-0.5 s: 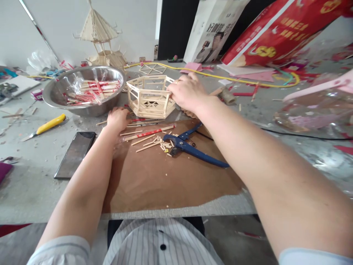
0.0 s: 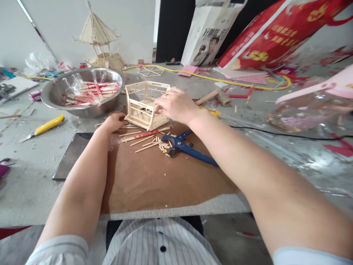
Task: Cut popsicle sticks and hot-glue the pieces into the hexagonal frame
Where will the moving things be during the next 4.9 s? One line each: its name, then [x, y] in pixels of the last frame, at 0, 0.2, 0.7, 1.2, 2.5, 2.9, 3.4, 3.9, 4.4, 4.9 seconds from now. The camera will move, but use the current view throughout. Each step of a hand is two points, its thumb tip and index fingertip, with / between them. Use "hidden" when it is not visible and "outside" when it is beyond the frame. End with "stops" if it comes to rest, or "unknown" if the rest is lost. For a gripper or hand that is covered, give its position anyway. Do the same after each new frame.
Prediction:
hexagonal wooden stick frame: [148, 105] [150, 105] [156, 106] stops
blue-handled cutters: [184, 145] [184, 145] [184, 145] [184, 146] [221, 137] [219, 138] [215, 140] [222, 142] stops
left hand: [127, 122]/[128, 117] [124, 120]/[127, 116] [123, 110]/[123, 110] [138, 95]/[139, 98] [165, 157]/[162, 156] [165, 157]/[162, 155] [165, 157]/[163, 155] [148, 140]/[146, 140] [154, 147]/[149, 146] [154, 146]/[151, 144]
right hand: [156, 109]/[156, 107] [157, 111]/[157, 111] [161, 112]/[154, 106] [183, 151]/[178, 140] [223, 141]/[214, 133] unknown

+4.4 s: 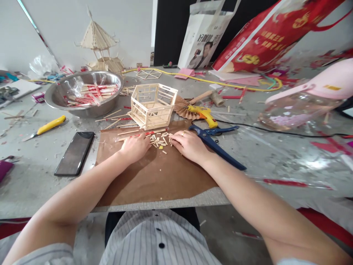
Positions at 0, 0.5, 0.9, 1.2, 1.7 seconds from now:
thin wooden stick: hidden hidden hidden [146, 149] [151, 143]

